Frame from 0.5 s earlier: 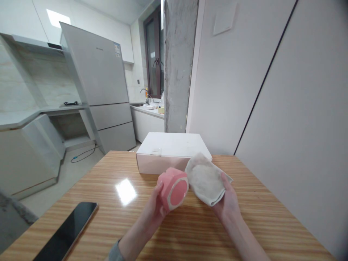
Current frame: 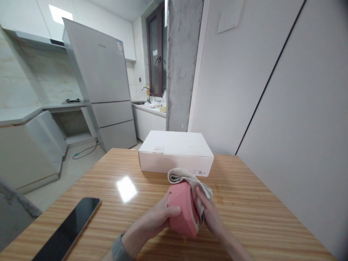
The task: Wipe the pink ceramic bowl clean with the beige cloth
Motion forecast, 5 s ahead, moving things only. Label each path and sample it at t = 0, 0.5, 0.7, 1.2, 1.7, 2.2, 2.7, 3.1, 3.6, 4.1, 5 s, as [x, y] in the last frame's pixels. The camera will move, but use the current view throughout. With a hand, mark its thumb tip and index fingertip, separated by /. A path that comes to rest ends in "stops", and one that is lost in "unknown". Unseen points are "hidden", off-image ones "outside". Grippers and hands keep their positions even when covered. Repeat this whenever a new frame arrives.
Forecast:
pink ceramic bowl: [183, 209] [179, 195] [174, 188] [178, 189] [181, 190] [179, 189] [179, 189] [184, 191] [183, 193] [179, 193] [182, 193]
beige cloth: [195, 190] [196, 193] [191, 195] [194, 194] [193, 201] [195, 194] [195, 194] [198, 193] [199, 191] [196, 190] [200, 188]
left hand: [178, 207]/[188, 193] [168, 183]/[186, 192] [172, 186]/[171, 175] [177, 190]/[168, 171] [179, 193]/[172, 172] [184, 203]/[170, 171] [180, 196]/[168, 171] [186, 204]/[175, 173] [187, 213]/[180, 173] [181, 198]/[171, 176] [188, 212]/[177, 176]
right hand: [196, 186]/[190, 184] [196, 184]/[185, 185] [191, 186]/[182, 184] [194, 184]/[183, 182] [193, 186]/[184, 183] [195, 183]/[186, 181] [196, 185]/[187, 182] [197, 183]/[188, 182] [198, 182]/[191, 182] [197, 184]/[188, 182] [199, 179]/[191, 176]

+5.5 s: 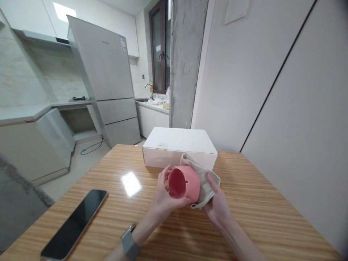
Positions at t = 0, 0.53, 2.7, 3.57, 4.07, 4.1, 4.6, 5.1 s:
pink ceramic bowl: [184, 184] [185, 184] [231, 192] [227, 190] stops
beige cloth: [204, 183] [204, 185] [247, 251] [255, 246] stops
left hand: [190, 200]/[171, 166] [190, 197]/[175, 169] [240, 208]/[228, 183] [174, 237]/[176, 246] stops
right hand: [206, 173]/[197, 169] [205, 174]/[196, 172] [250, 225]/[243, 211] [190, 244]/[188, 250] unknown

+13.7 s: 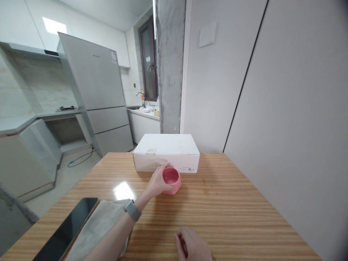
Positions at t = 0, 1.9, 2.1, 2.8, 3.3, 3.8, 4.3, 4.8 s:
pink ceramic bowl: [171, 181] [168, 179] [170, 181] [175, 186] [168, 197] [167, 185] [160, 200] [169, 181]
beige cloth: [102, 226] [194, 213] [208, 194] [188, 172] [178, 191] [179, 183] [173, 198] [182, 180]
left hand: [173, 188]/[170, 163] [178, 203]/[173, 183] unknown
right hand: [177, 235]/[178, 243] [200, 201]/[192, 200] [213, 187]/[208, 185] [188, 173]/[185, 171] [180, 204]/[172, 187] [174, 194]/[168, 188] [170, 211]/[164, 205] [177, 191]/[171, 189]

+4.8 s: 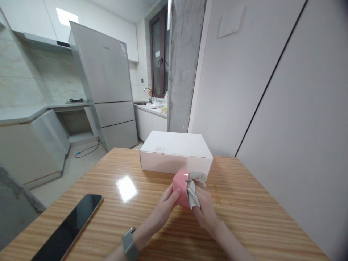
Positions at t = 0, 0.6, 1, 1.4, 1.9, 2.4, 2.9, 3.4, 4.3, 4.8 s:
pink ceramic bowl: [182, 188] [171, 208] [181, 190] [170, 209] [184, 195] [171, 206] [181, 197] [178, 197] [183, 190] [169, 212]
beige cloth: [195, 188] [182, 204] [195, 190] [183, 207] [198, 193] [184, 207] [195, 200] [193, 198] [198, 191] [184, 216]
left hand: [180, 187]/[184, 182] [176, 181]/[184, 190] [177, 184]/[184, 183] [174, 181]/[185, 191] [175, 183]/[182, 188] [176, 184]/[184, 190] [178, 182]/[189, 187] [176, 185]/[185, 184] [178, 189]/[187, 182] [177, 185]/[185, 197]
right hand: [190, 201]/[183, 197] [180, 223]/[173, 215] [189, 205]/[183, 202] [180, 226]/[173, 216] [193, 209]/[187, 205] [182, 225]/[177, 217] [191, 215]/[187, 212] [189, 214]/[184, 209] [193, 206]/[186, 201] [180, 233]/[175, 225]

